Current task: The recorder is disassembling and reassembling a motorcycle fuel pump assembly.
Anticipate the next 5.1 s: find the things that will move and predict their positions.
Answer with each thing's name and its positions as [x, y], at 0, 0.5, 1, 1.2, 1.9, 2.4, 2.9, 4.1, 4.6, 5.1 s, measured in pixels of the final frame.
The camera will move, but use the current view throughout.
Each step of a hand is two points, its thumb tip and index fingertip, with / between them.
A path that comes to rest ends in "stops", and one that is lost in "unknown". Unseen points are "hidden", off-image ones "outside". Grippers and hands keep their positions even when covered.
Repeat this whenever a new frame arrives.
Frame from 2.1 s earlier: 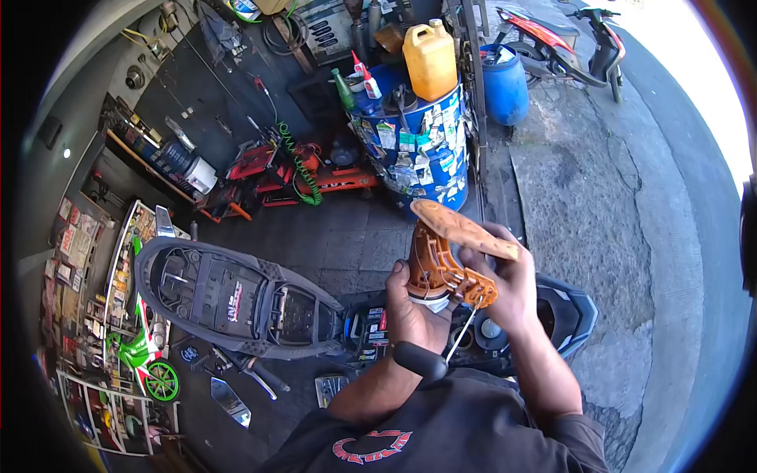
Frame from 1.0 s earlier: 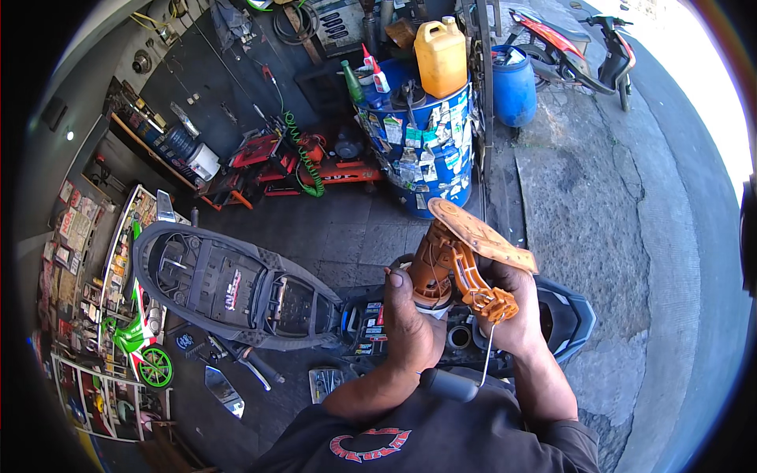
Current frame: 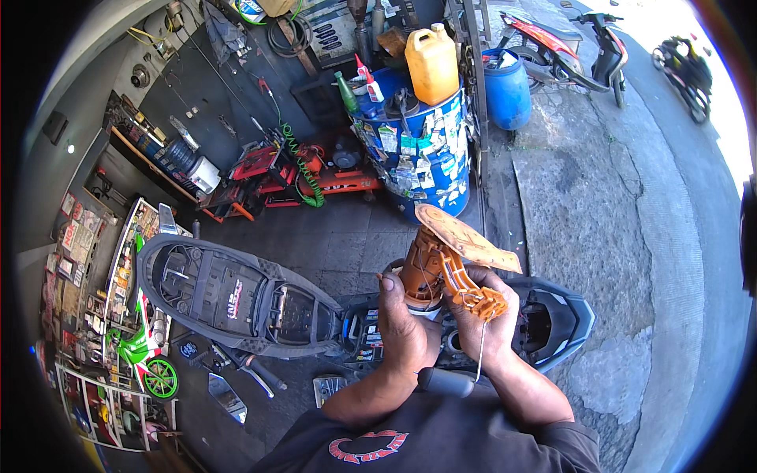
orange fuel pump assembly: [440, 263] [442, 264] [445, 269] [446, 268] [453, 265] [448, 261] [448, 260] [447, 261] [432, 275] [418, 298]
left hand: [377, 277]/[414, 255] [377, 280]/[414, 256] [381, 283]/[416, 260] [383, 282]/[417, 260] [403, 280]/[419, 266] [399, 272]/[416, 261] [409, 290]/[410, 266] [413, 284]/[409, 269] [395, 302]/[394, 278] [378, 316]/[384, 300]
right hand: [442, 292]/[451, 278] [447, 295]/[452, 286] [445, 294]/[456, 282] [447, 294]/[456, 282] [448, 290]/[458, 289] [452, 302]/[459, 281] [452, 297]/[461, 277] [449, 294]/[452, 279] [439, 304]/[442, 293] [415, 325]/[425, 304]

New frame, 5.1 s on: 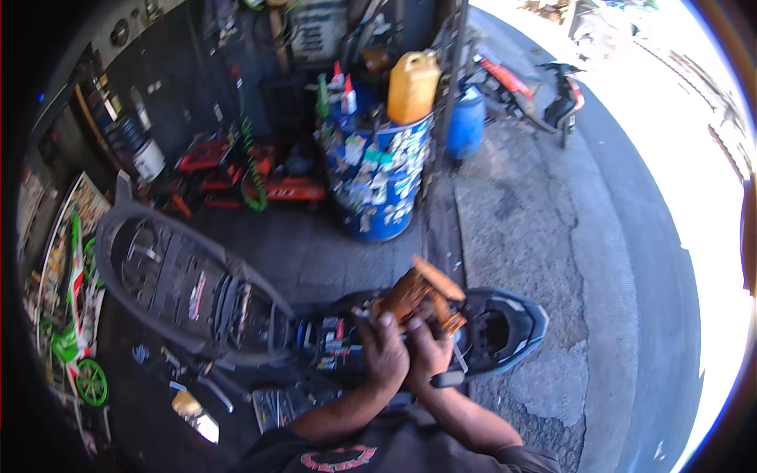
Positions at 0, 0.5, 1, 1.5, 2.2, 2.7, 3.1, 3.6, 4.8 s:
orange fuel pump assembly: [414, 296] [407, 336] [415, 400] [368, 451] [307, 449] [291, 453] [281, 437] stops
yellow and black screwdriver: hidden hidden hidden hidden hidden hidden [275, 410] hidden [308, 448]
left hand: [380, 313]/[373, 300] [372, 358]/[374, 335] [373, 429]/[367, 402] outside/[337, 455] [276, 453]/[304, 443] [275, 448]/[290, 445] [276, 438]/[290, 432] [268, 446]/[273, 434] [268, 446]/[283, 438]
right hand: [414, 320]/[418, 302] [406, 360]/[409, 337] [412, 426]/[410, 406] [371, 468]/[368, 450] [367, 463]/[368, 461] [377, 460]/[376, 461] [335, 397]/[333, 392] [321, 392]/[321, 385] [298, 447]/[301, 443]

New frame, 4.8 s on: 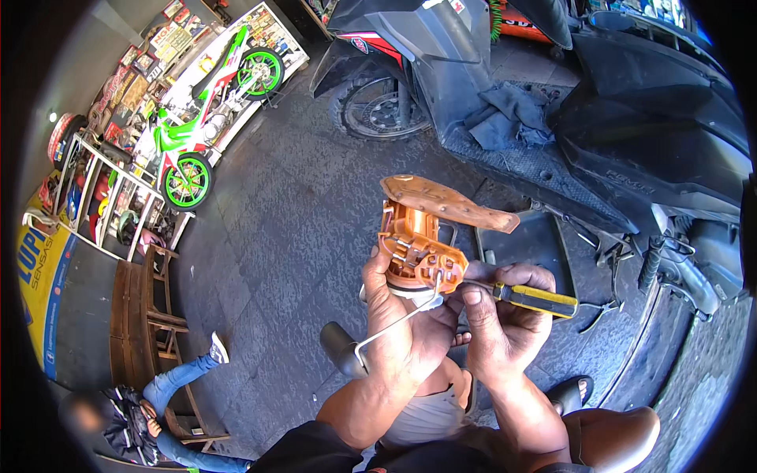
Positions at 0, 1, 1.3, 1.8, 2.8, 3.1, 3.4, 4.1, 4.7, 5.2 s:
orange fuel pump assembly: [420, 240] [428, 240] [427, 236] [430, 237] [434, 239] [430, 234] [427, 233] [431, 234] [436, 237] [444, 241]
yellow and black screwdriver: [528, 298] [527, 271] [535, 275] [531, 273] [529, 259] [540, 282] [529, 276] [529, 273] [530, 263] [528, 262]
left hand: [371, 247]/[438, 244] [388, 249]/[435, 235] [389, 249]/[438, 234] [390, 248]/[437, 234] [388, 247]/[440, 229] [387, 245]/[446, 234] [385, 245]/[437, 234] [386, 246]/[435, 230] stops
right hand: [470, 295]/[502, 275] [469, 279]/[496, 253] [470, 278]/[501, 255] [470, 277]/[498, 250] [471, 275]/[492, 245] [471, 283]/[501, 259] [467, 277]/[496, 253] [469, 276]/[497, 251] [471, 273]/[498, 245] [470, 280]/[496, 245]

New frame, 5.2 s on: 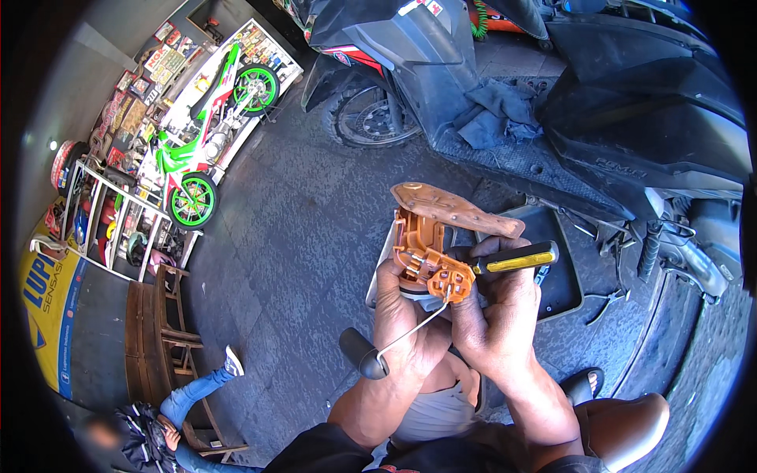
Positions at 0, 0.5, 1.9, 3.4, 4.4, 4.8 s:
orange fuel pump assembly: [431, 244] [414, 243] stops
yellow and black screwdriver: [509, 259] [529, 283] [517, 281] [518, 264] [514, 269] [517, 271]
left hand: [380, 252]/[426, 230] [389, 252]/[443, 239] [389, 247]/[434, 237] [368, 253]/[425, 231] [386, 248]/[427, 235] [391, 248]/[431, 234]
right hand: [454, 280]/[477, 244] [471, 284]/[499, 265] [456, 281]/[484, 262] [464, 274]/[475, 238] [455, 273]/[476, 253] [459, 274]/[481, 251]

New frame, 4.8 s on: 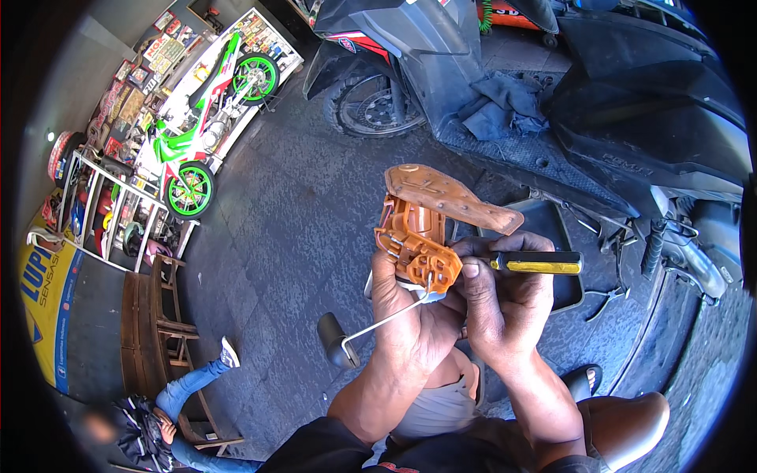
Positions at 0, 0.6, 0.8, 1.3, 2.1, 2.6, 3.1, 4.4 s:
orange fuel pump assembly: [421, 231] [429, 234] [428, 236] [424, 226] [428, 233] [425, 230] [421, 240] [476, 245]
yellow and black screwdriver: [528, 263] [527, 250] [525, 247] [537, 258] [527, 258] [516, 255] [585, 255] hidden
left hand: [397, 237]/[439, 223] [383, 237]/[439, 221] [382, 242]/[438, 220] [384, 239]/[440, 224] [393, 240]/[437, 221] [383, 237]/[434, 214] [380, 241]/[459, 221] [415, 245]/[448, 228]
right hand: [469, 265]/[492, 241] [473, 260]/[487, 228] [468, 261]/[487, 231] [477, 260]/[502, 237] [467, 264]/[494, 237] [466, 263]/[488, 234] [536, 260]/[555, 236] [461, 281]/[475, 227]

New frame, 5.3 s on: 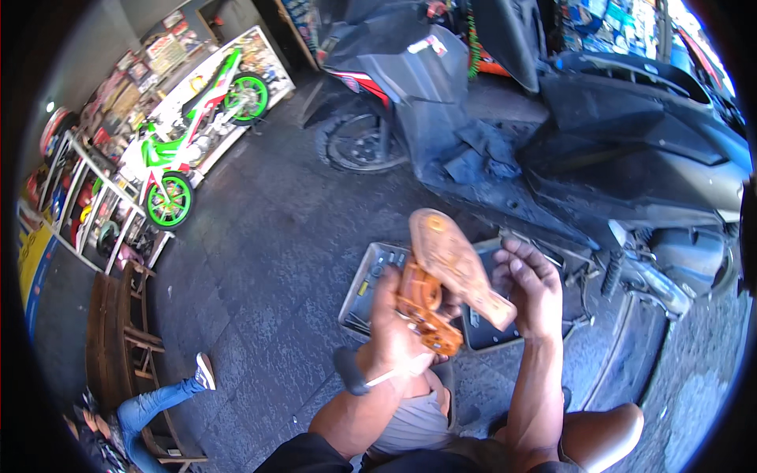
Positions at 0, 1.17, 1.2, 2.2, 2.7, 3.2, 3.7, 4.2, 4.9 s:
orange fuel pump assembly: [435, 286] [346, 276] [338, 279] [387, 262] [371, 247] [352, 248] [358, 245] [373, 252] [388, 250]
yellow and black screwdriver: hidden [551, 319] [521, 316] [349, 290] stops
black rubber O-ring: hidden hidden hidden hidden [473, 278] [377, 324] [411, 273] [390, 270] [399, 276]
left hand: [377, 268]/[421, 252] [319, 270]/[359, 249] [318, 270]/[358, 250] [343, 260]/[379, 246] [345, 259]/[364, 248] [328, 266]/[342, 257] [323, 266]/[347, 250] [332, 265]/[355, 255] [353, 263]/[371, 258]
right hand: [511, 261]/[504, 241] [547, 349]/[548, 355] [528, 348]/[532, 353] [503, 302]/[506, 301] [488, 280]/[489, 281] [381, 364]/[411, 320] [437, 276]/[440, 278] [417, 265]/[416, 260] [430, 272]/[430, 267]

